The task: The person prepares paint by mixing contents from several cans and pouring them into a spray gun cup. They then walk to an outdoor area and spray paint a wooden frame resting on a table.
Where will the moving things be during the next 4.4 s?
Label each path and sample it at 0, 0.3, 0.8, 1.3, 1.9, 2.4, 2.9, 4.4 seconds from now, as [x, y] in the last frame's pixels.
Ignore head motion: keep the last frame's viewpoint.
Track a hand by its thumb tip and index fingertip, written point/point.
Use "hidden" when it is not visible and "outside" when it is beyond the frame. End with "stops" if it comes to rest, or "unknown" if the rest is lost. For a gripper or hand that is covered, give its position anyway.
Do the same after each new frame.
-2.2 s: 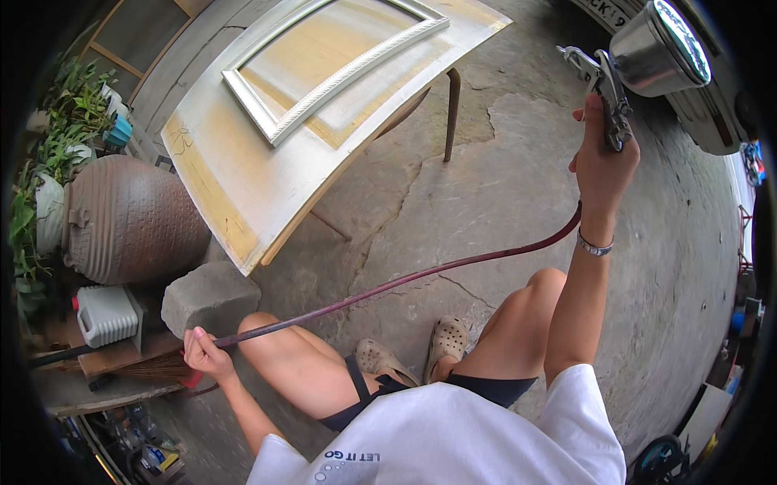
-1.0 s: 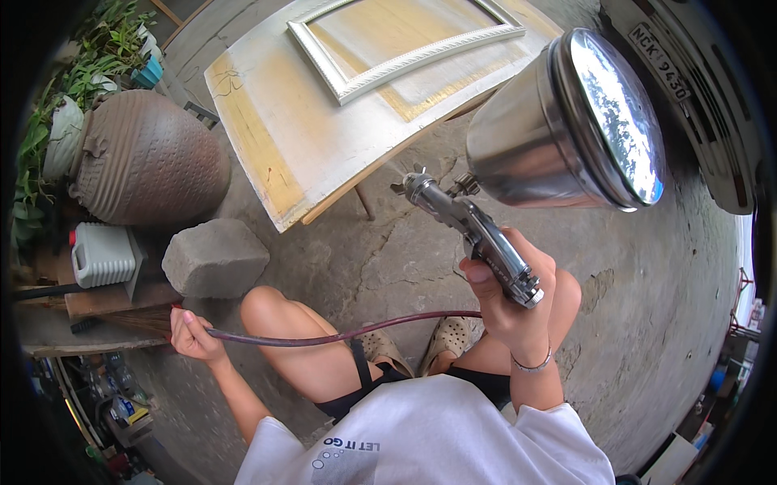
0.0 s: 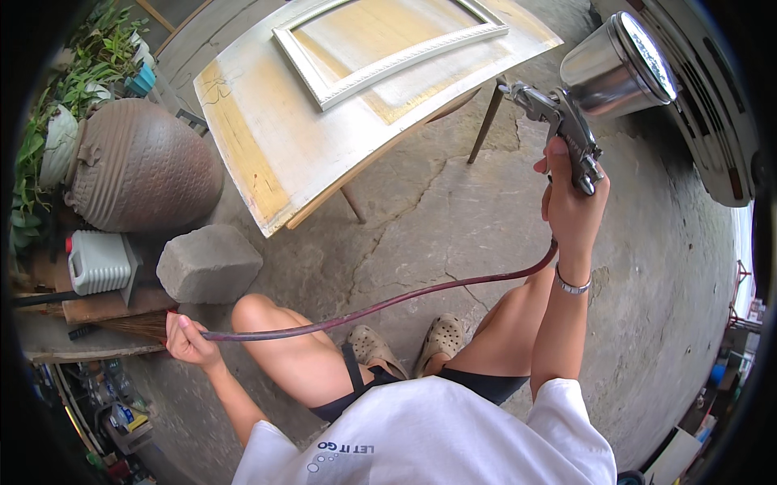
chrome spray gun with paint cup: [589, 95] [612, 81] [654, 84] [557, 117] [574, 86] [653, 85] [642, 148] hidden
dark red air hose: [388, 302] [408, 286] [427, 267] [376, 324] [395, 307] [423, 265] [383, 259] [328, 276]
left hand: [180, 315]/[199, 330] [183, 313]/[200, 327] [190, 308]/[205, 323] [200, 302]/[214, 322] [211, 302]/[222, 323] [224, 289]/[227, 306] [210, 217]/[225, 205] [487, 331]/[469, 358]
right hand: [550, 139]/[544, 149] [580, 109]/[571, 125] [618, 93]/[607, 105] [514, 194]/[518, 193] [537, 146]/[532, 150] [622, 93]/[610, 102] [612, 170]/[595, 169] [687, 39]/[653, 57]

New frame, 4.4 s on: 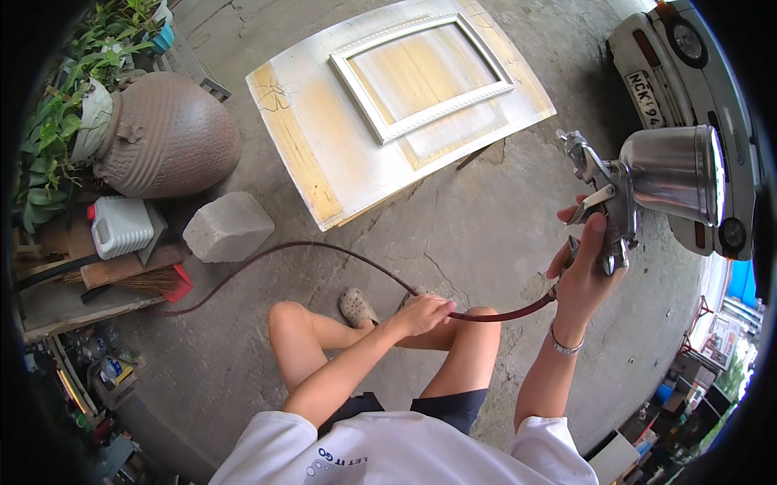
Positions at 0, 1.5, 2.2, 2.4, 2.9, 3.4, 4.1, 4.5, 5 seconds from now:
chrome spray gun with paint cup: [634, 184] [571, 108] [463, 163] [499, 135] [573, 108] [612, 92] [482, 155] [522, 115] [623, 72]
dark red air hose: [370, 263] [388, 305] [305, 343] [322, 323] [397, 278] [416, 249] [317, 335] [348, 309] [416, 218]
left hand: [456, 305]/[441, 322] [213, 277]/[205, 297] [183, 277]/[175, 296] [188, 273]/[180, 294] [204, 266]/[195, 288] [205, 266]/[199, 287] [178, 274]/[173, 297] [187, 274]/[181, 296] [198, 256]/[193, 281]
right hand: [600, 208]/[583, 199] [555, 148]/[555, 167] [446, 229]/[456, 228] [475, 193]/[491, 205] [557, 133]/[556, 151] [589, 112]/[584, 132] [455, 215]/[468, 223] [503, 157]/[513, 173] [598, 85]/[592, 106]

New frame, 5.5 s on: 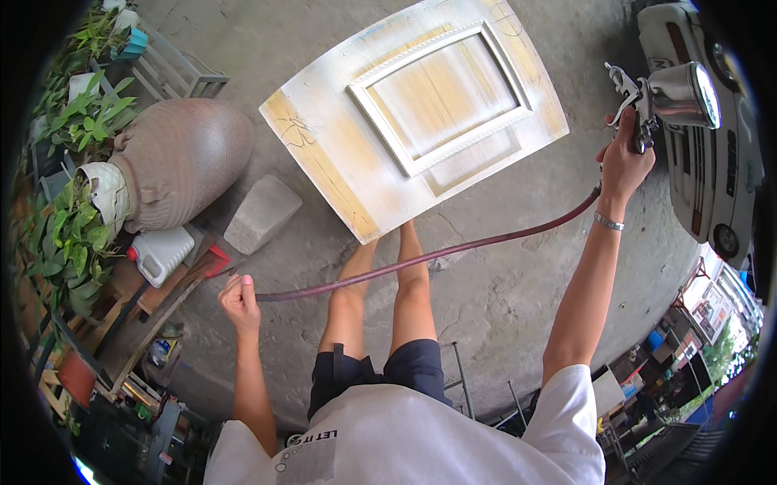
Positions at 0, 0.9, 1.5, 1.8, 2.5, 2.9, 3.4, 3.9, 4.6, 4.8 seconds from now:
chrome spray gun with paint cup: [656, 103] [520, 69] [409, 118] [462, 70] [605, 59] [522, 84] [434, 130] [517, 77] [537, 83] [470, 112]
dark red air hose: [419, 259] [369, 288] [332, 315] [347, 292] [402, 238] [366, 282] [340, 313] [376, 270] [372, 272] [350, 299]
left hand: [244, 275]/[245, 293] [223, 290]/[230, 308] [214, 292]/[221, 310] [220, 289]/[226, 307] [234, 279]/[238, 299] [221, 288]/[227, 306] [218, 291]/[224, 311] [228, 284]/[233, 303] [225, 285]/[231, 303] [218, 289]/[225, 308]
right hand: [629, 109]/[616, 112] [499, 110]/[502, 125] [398, 184]/[410, 182] [442, 123]/[453, 132] [573, 72]/[571, 86] [495, 119]/[495, 129] [417, 190]/[425, 188] [492, 114]/[500, 123] [510, 112]/[510, 118] [446, 160]/[452, 162]

